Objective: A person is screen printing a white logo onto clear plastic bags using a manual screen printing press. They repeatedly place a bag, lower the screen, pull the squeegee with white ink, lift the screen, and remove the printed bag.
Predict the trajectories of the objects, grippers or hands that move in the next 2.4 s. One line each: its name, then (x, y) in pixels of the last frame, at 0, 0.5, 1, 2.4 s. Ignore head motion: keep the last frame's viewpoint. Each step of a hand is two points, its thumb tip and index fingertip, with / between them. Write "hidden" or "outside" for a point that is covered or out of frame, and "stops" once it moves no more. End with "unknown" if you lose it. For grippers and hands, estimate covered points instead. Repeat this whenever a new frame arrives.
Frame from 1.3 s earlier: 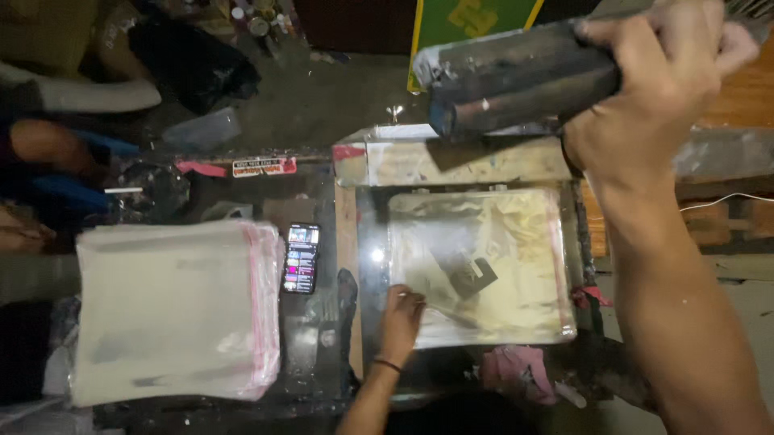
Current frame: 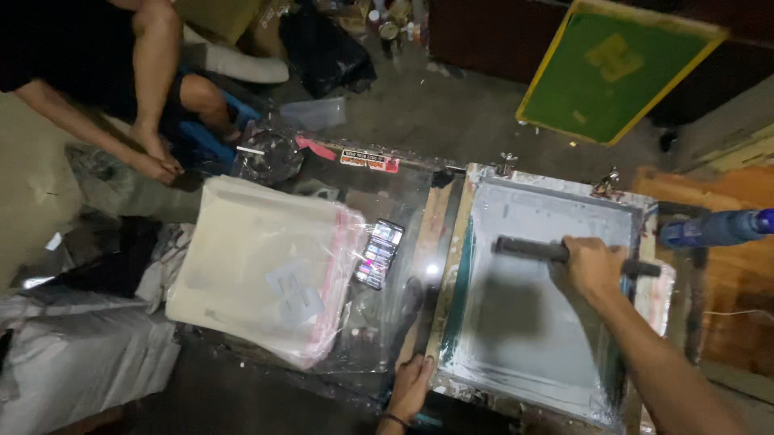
black squeegee: (576, 256) (533, 366) (554, 287) (766, 155)
wooden-framed printing screen: (547, 302) (537, 298) (541, 289) (633, 207)
left hand: (431, 357)/(427, 377) (428, 361)/(428, 351) (425, 362)/(423, 378) (481, 352)/(470, 323)
right hand: (565, 263)/(569, 259) (525, 369)/(526, 353) (538, 296)/(545, 290) outside

